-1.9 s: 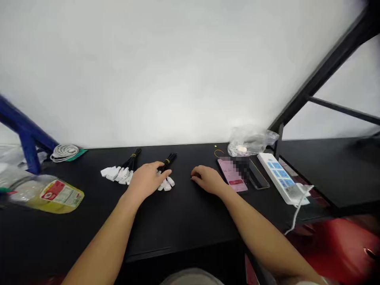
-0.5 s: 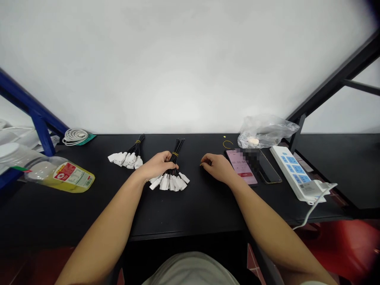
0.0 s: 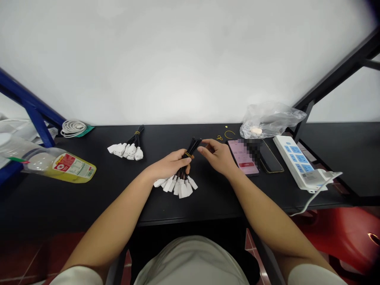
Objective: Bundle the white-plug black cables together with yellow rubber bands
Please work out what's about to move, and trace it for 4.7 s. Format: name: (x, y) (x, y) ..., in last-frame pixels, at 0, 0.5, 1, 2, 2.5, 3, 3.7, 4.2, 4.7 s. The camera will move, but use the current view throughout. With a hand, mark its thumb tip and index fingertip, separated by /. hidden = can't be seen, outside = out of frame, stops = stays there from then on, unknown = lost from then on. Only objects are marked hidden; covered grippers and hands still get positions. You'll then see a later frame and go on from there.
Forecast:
bundle of black cables with white plugs: (182, 170) (186, 170) (188, 173) (181, 160) (190, 149) stops
bundle of black cables with white plugs: (131, 146) (131, 146) (131, 146) (131, 146) (131, 146) (133, 147) (169, 171) (175, 176) (180, 181)
yellow rubber band: (189, 154) (189, 153) (191, 157) (208, 147) (211, 148) (212, 148) (212, 147) stops
yellow rubber band: (138, 133) (138, 133) (138, 133) (138, 133) (138, 133) (154, 138) (178, 146) (184, 151) (189, 155)
left hand: (192, 159)/(192, 160) (191, 167)/(197, 157) (194, 169)/(189, 149) (185, 155)/(189, 149) (194, 138)/(189, 134) (147, 140)/(139, 139) (184, 153)/(185, 151) unknown
right hand: (200, 147)/(200, 144) (193, 156)/(191, 156) (193, 157)/(192, 159) (210, 148)/(210, 149) (216, 147)/(216, 148) (217, 147)/(216, 148) (195, 144)/(192, 142) (190, 153)/(186, 152) (195, 157)/(194, 158)

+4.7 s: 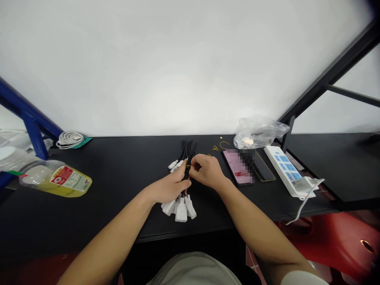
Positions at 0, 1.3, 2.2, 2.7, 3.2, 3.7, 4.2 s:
bundle of black cables with white plugs: (182, 191) hidden (134, 157) stops
yellow rubber band: (188, 165) (206, 162) (209, 157) (198, 154) stops
right hand: (194, 167)/(193, 168) (209, 165)/(209, 166) (212, 155)/(211, 156) (199, 159)/(198, 159) (194, 161)/(190, 157) (194, 158)/(190, 155) (200, 152)/(198, 147)

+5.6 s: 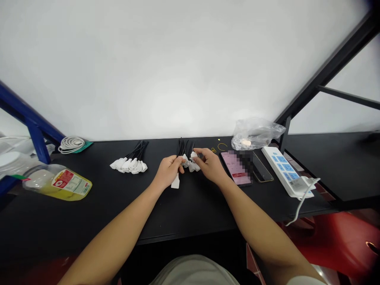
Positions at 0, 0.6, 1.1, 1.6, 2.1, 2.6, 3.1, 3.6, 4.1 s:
bundle of black cables with white plugs: (186, 159) (178, 160) (179, 161) (173, 162) (175, 163) (175, 163) (175, 164) (175, 165) (176, 167)
left hand: (182, 156)/(185, 163) (176, 150)/(174, 161) (181, 152)/(184, 165) (175, 149)/(183, 157) (184, 155)/(185, 163) (179, 152)/(186, 155) (181, 154)/(180, 166) (184, 155)/(181, 170) (184, 155)/(187, 165)
right hand: (194, 158)/(193, 150) (190, 167)/(189, 167) (198, 159)/(196, 155) (187, 174)/(188, 173) (197, 161)/(196, 158) (188, 174)/(186, 170) (184, 180)/(186, 180) (193, 169)/(194, 161) (204, 157)/(203, 156)

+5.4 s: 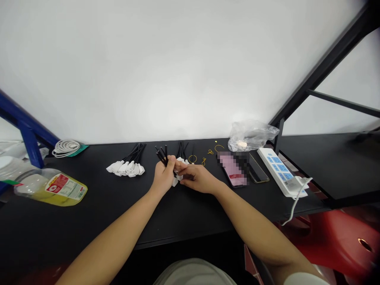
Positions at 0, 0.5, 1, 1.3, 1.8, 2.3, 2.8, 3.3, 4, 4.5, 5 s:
bundle of black cables with white plugs: (169, 166) (173, 168) (173, 167) (172, 166) (173, 167) (177, 169) (173, 168) (171, 167) (174, 167) (172, 168) (171, 168)
left hand: (174, 155)/(179, 167) (181, 157)/(181, 171) (182, 156)/(185, 164) (179, 156)/(184, 155) (178, 156)/(183, 162) (186, 160)/(187, 169) (181, 156)/(184, 157) (174, 154)/(179, 156) (181, 156)/(181, 165) (181, 156)/(184, 157) (175, 154)/(178, 163)
right hand: (182, 182)/(179, 179) (193, 168)/(194, 162) (196, 161)/(194, 156) (190, 175)/(186, 169) (192, 169)/(188, 161) (189, 170)/(188, 165) (206, 148)/(207, 148) (191, 177)/(183, 171) (184, 158)/(181, 155) (191, 165)/(190, 157) (187, 176)/(188, 172)

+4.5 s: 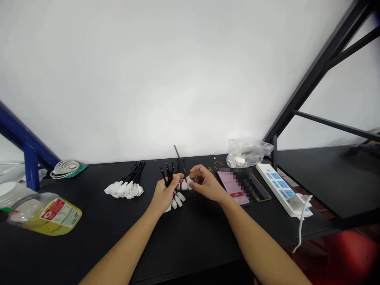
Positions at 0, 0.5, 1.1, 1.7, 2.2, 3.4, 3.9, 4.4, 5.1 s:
left hand: (180, 175)/(183, 176) (175, 173)/(178, 182) (178, 176)/(181, 184) (178, 175)/(180, 182) (185, 181)/(183, 193) (177, 173)/(180, 170) (174, 173)/(177, 185) (176, 174)/(175, 191) (177, 174)/(175, 173)
right hand: (190, 183)/(189, 175) (187, 195)/(187, 191) (185, 188)/(187, 184) (189, 197)/(183, 197) (181, 186)/(178, 182) (190, 179)/(191, 180) (184, 179)/(179, 179) (178, 189)/(181, 183) (191, 191)/(178, 190)

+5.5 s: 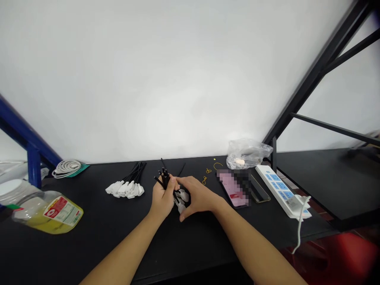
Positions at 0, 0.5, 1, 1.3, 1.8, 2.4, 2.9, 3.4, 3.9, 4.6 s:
bundle of black cables with white plugs: (172, 189) (170, 190) (164, 187) (167, 189) (169, 190) (172, 190) (171, 190) (172, 190) (174, 187) (180, 192)
left hand: (174, 176)/(175, 185) (176, 175)/(173, 191) (167, 170)/(164, 184) (173, 171)/(169, 186) (180, 177)/(180, 180) (182, 181)/(181, 173) (178, 175)/(180, 180) (177, 174)/(179, 175) (182, 176)/(180, 183) (185, 183)/(183, 189)
right hand: (180, 219)/(174, 180) (174, 212)/(171, 180) (167, 179)/(168, 177) (177, 173)/(183, 177) (188, 179)/(191, 172) (181, 181)/(180, 181) (185, 177)/(184, 176) (178, 195)/(179, 171) (173, 216)/(169, 178) (182, 193)/(184, 164)

